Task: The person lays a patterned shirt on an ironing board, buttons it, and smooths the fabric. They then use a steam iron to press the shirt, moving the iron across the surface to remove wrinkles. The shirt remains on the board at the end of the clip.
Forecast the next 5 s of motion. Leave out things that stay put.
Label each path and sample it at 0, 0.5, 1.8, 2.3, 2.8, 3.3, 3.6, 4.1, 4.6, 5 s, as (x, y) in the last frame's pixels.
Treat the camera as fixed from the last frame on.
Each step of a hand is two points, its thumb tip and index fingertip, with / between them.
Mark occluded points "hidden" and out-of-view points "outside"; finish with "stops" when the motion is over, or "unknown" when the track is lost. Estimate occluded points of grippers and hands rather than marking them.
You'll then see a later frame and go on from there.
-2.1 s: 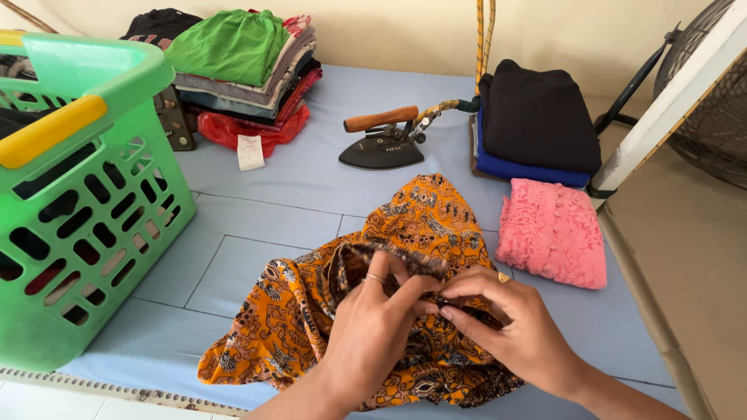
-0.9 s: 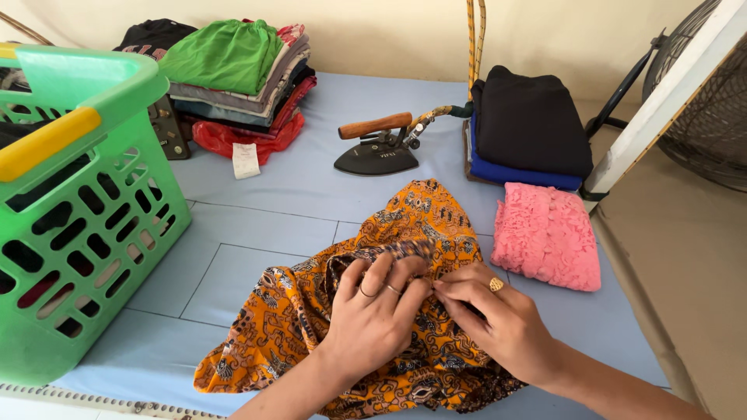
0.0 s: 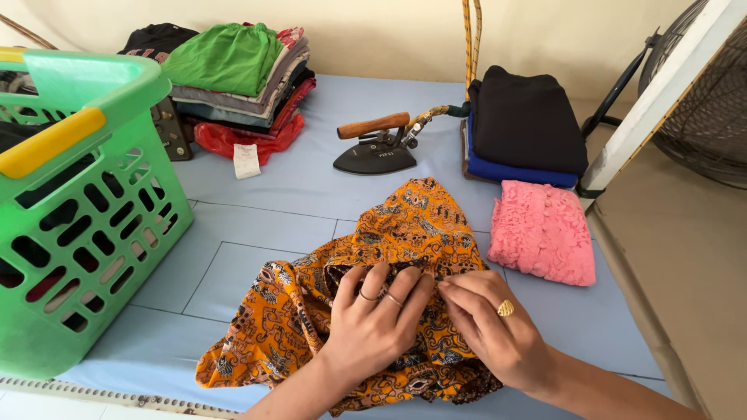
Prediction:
orange patterned shirt: (383, 312) (381, 308) (380, 309) (394, 299) (353, 255) (395, 275) (393, 283) (388, 261) (366, 231) (373, 275)
left hand: (411, 299)/(426, 274) (407, 307)/(419, 293) (413, 314)/(419, 298) (291, 345)/(262, 314) (147, 289)/(78, 257) (255, 324)/(300, 269) (293, 232)/(296, 207) (266, 183)/(281, 179) (199, 134)/(188, 128) (254, 231)/(249, 225)
right hand: (447, 300)/(449, 284) (442, 303)/(445, 279) (435, 319)/(437, 296) (408, 244)/(378, 221) (488, 128)/(483, 121) (475, 190)/(479, 164) (489, 198)/(472, 185) (518, 179)/(519, 169) (538, 107)/(538, 104) (489, 168)/(493, 155)

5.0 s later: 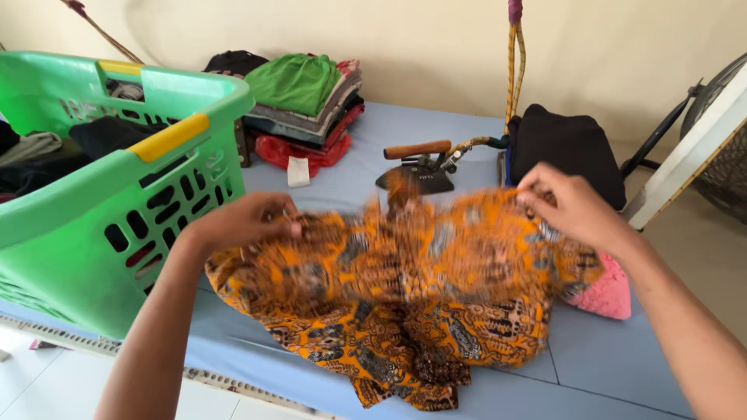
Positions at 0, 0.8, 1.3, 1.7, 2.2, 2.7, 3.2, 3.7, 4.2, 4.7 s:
orange patterned shirt: (403, 286) (396, 130) (400, 109) (433, 151) (379, 288) (374, 304) (368, 307) (375, 317) (393, 318) (391, 314)
left hand: (299, 232)/(294, 227) (255, 87)/outside (204, 36)/outside outside (336, 242)/(342, 213) (379, 390)/(380, 355) (336, 365)/(337, 340) (273, 253)/(265, 267) (261, 259)/(244, 254) (268, 233)/(266, 232)
right hand: (523, 195)/(528, 184) (556, 82)/outside (575, 58)/outside (619, 59)/outside (482, 246)/(477, 215) outside/(466, 399) outside/(537, 418) (488, 272)/(490, 277) (536, 277)/(536, 249) (515, 255)/(515, 212)

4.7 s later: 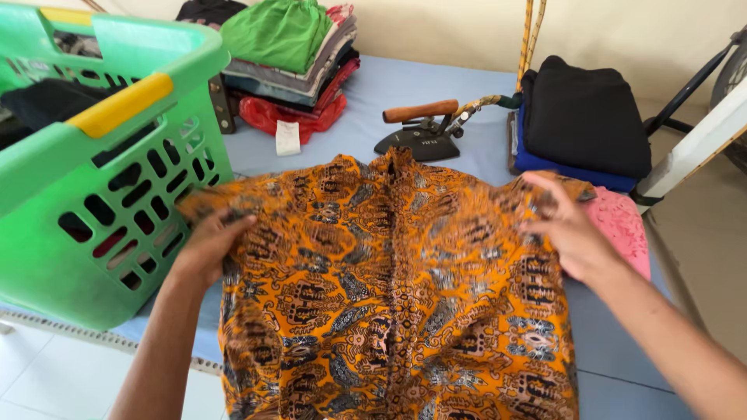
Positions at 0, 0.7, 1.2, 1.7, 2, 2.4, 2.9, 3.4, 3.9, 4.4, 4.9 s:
orange patterned shirt: (393, 292) (424, 213) (435, 273) (415, 256) (416, 141) (401, 268) (402, 284) (414, 238) stops
folded pink lace garment: (614, 231) (614, 231) (614, 231) (614, 231) (614, 231) (614, 231) (614, 231) (609, 230) (634, 247) outside outside
left hand: (260, 210)/(258, 207) (300, 52)/outside (406, 363)/(427, 350) (350, 344)/(376, 320) (215, 107)/(236, 106) (172, 334)/(214, 306) (231, 322)/(182, 287) (594, 238)/(603, 203) (591, 223)/(543, 183) outside outside
right hand: (525, 228)/(526, 181) (672, 199)/(695, 149) (640, 270)/(633, 234) (588, 224)/(594, 141) (622, 138)/(665, 42) (564, 379)/(539, 339) (623, 239)/(646, 231) (572, 224)/(576, 237) (607, 249)/(612, 228) outside outside

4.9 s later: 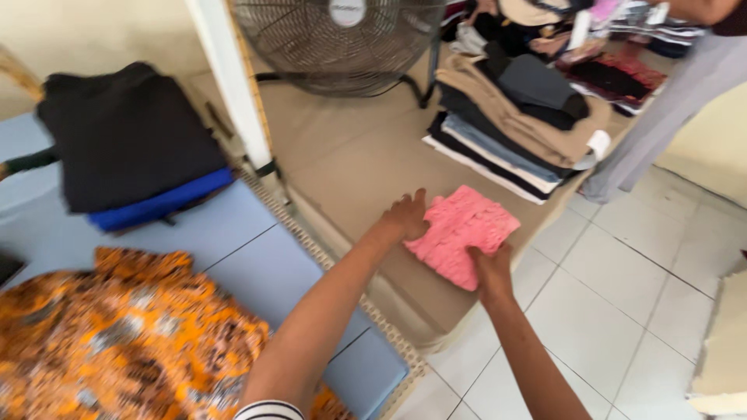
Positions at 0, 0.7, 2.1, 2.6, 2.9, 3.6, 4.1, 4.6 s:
orange patterned shirt: (117, 350) (117, 350) (150, 401) outside outside (157, 411) outside outside
folded pink lace garment: (462, 236) (388, 278) stops
left hand: (435, 223)/(426, 185) (130, 407)/(126, 376) outside outside outside outside outside outside
right hand: (461, 231)/(484, 210) (269, 249)/(270, 256) (288, 225)/(271, 171) (252, 209)/(252, 208) (190, 253)/(189, 252) (200, 242)/(201, 206) (162, 145)/(152, 131) (256, 292)/(250, 279)

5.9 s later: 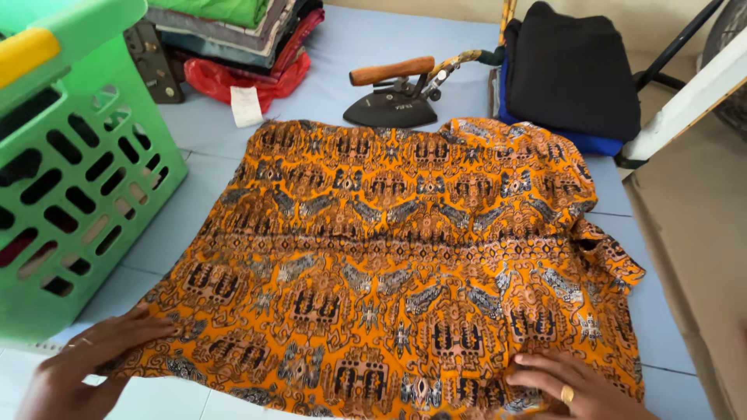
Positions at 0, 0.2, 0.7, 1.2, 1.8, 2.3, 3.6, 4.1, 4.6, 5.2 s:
orange patterned shirt: (391, 268) (397, 252) (405, 227) (400, 209) (410, 220) (411, 217) (415, 234) (412, 234) (413, 234) (406, 234)
left hand: (126, 364)/(166, 326) (139, 293)/(148, 273) (199, 240)/(193, 238) (187, 186)/(175, 178) (209, 205)/(207, 207) (229, 206)/(218, 204) (213, 237)/(194, 242) (216, 254)/(185, 258) (224, 245)/(180, 227) (292, 234)/(294, 219)
right hand: (536, 416)/(514, 377) (589, 342)/(587, 341) (600, 295)/(569, 235) (615, 190)/(600, 190) (576, 237)/(576, 207) (568, 214)/(579, 224) (611, 333)/(635, 346) (618, 338)/(659, 353) (623, 320)/(673, 320) (475, 308)/(460, 262)

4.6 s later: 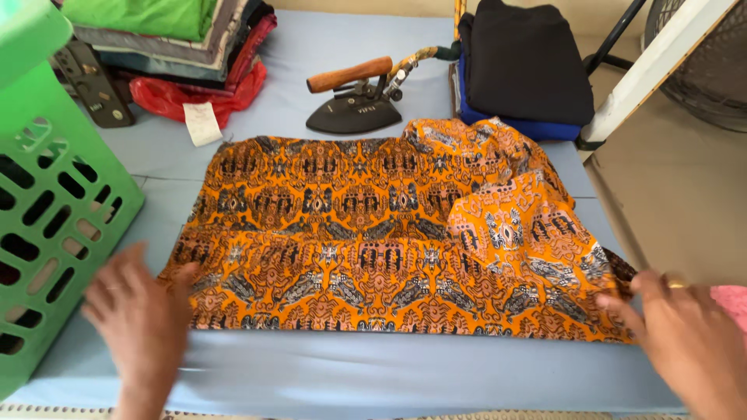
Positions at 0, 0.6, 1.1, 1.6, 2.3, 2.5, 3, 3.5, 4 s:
orange patterned shirt: (391, 236) (384, 237) (388, 237) (373, 226) stops
black iron with wooden handle: (354, 103) (354, 103) (354, 103) (354, 103) (358, 110) (365, 112) (338, 114) (304, 285) (243, 265)
left hand: (196, 271)/(145, 257) (268, 250)/(268, 234) (236, 220)/(230, 222) (323, 280)/(311, 235) (381, 316)/(389, 279) (390, 309)/(396, 278) (378, 330)/(390, 311) (231, 389)/(231, 390) (151, 304)/(141, 283)
right hand: (599, 297)/(644, 291) (459, 302)/(440, 258) (448, 309)/(426, 266) (429, 317)/(406, 265) (353, 81)/(335, 54) (359, 71)/(353, 58) (346, 86)/(350, 59) (298, 267)/(275, 236) (226, 235)/(230, 217)

